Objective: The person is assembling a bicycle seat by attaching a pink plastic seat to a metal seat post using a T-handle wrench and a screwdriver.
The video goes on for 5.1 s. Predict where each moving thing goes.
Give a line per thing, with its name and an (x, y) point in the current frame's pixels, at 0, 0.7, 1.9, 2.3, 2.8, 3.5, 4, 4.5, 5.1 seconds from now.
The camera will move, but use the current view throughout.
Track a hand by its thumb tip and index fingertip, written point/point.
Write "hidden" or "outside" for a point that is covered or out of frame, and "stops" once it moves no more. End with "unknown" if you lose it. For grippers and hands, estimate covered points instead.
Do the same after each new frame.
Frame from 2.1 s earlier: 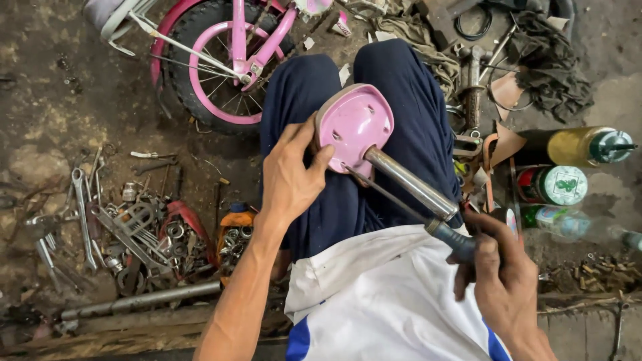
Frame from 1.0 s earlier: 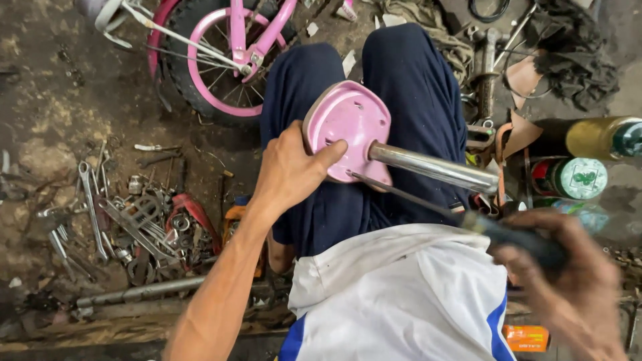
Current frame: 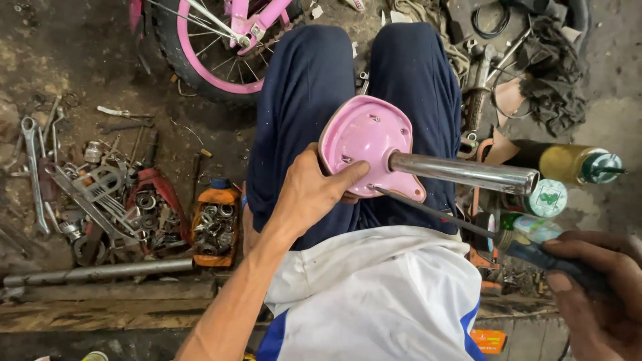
long screwdriver with dark blue handle: (497, 237) (494, 227) (501, 218) (498, 214) (504, 219) (504, 216) (493, 225) (488, 231) (497, 219)
left hand: (368, 165)/(342, 158) (367, 179)/(340, 158) (363, 172)/(337, 162) (361, 171)/(333, 161) stops
right hand: (558, 270)/(554, 249) (565, 277)/(547, 232) (576, 245)/(573, 207) (594, 243)/(574, 192) (570, 271)/(562, 230) (598, 250)/(587, 215) (581, 233)/(548, 202) (554, 265)/(549, 216) (579, 261)/(571, 202)

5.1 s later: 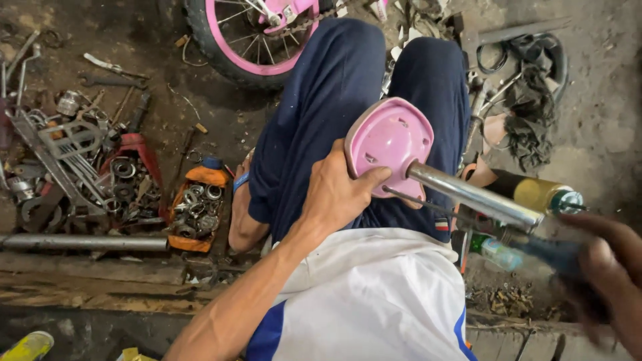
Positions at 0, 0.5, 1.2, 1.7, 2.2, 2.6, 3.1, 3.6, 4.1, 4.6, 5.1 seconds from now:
pink and brown bicycle seat with metal post: (390, 147) (390, 150) (390, 150) (395, 154) (387, 151) (386, 149) (386, 149) (389, 153) (389, 143) (403, 160) (411, 185)
long screwdriver with dark blue handle: (500, 235) (498, 244) (498, 243) (492, 251) (419, 209) (408, 200) (474, 256) (474, 255) (466, 247) (627, 243) (483, 195)
left hand: (387, 172)/(355, 155) (388, 176)/(356, 160) (389, 175)/(356, 155) (388, 178)/(360, 163) (388, 172)/(355, 145) (387, 168)/(350, 151) (379, 174)/(351, 154) (387, 175)/(353, 159) (385, 165)/(352, 146) (398, 188)/(361, 151) (392, 221)/(373, 177)
right hand: (569, 279)/(568, 227) (554, 278)/(550, 247) (581, 267)/(547, 229) (519, 291)/(537, 240) (617, 227)/(614, 211) (562, 205)/(561, 192) (492, 296)/(503, 254) (490, 299)/(506, 260) (480, 251)/(497, 296) (556, 262)/(579, 255) (461, 211)/(451, 207)

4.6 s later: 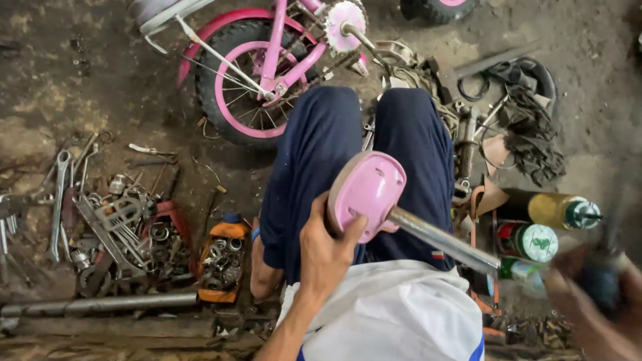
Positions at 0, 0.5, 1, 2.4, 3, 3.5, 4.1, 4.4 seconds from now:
pink and brown bicycle seat with metal post: (368, 196) (386, 215) (423, 249) (359, 220) stops
long screwdriver with dark blue handle: (606, 246) (464, 216) (475, 182) (474, 258) (462, 250) (459, 250) (459, 244) (459, 236)
left hand: (363, 220)/(335, 192) (352, 248)/(339, 214) (384, 292)/(372, 260) (354, 198)/(347, 188) (356, 197)/(349, 186) (350, 194)/(349, 186) (353, 213)/(341, 184) (355, 215)/(345, 185)
right hand: (544, 273)/(565, 264) (447, 233)/(438, 231) (453, 244)/(452, 234) (497, 275)/(486, 249) (481, 269)/(477, 241) (480, 276)/(474, 245) (491, 282)/(496, 243) (504, 266)/(508, 242)

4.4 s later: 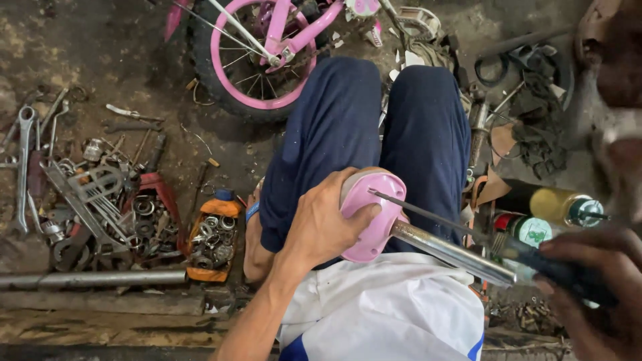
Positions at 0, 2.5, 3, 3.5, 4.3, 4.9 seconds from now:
pink and brown bicycle seat with metal post: (373, 213) hidden (373, 184) (372, 201) (382, 220) (387, 224)
long screwdriver with dark blue handle: (492, 241) hidden hidden (466, 213) (494, 235) (501, 251)

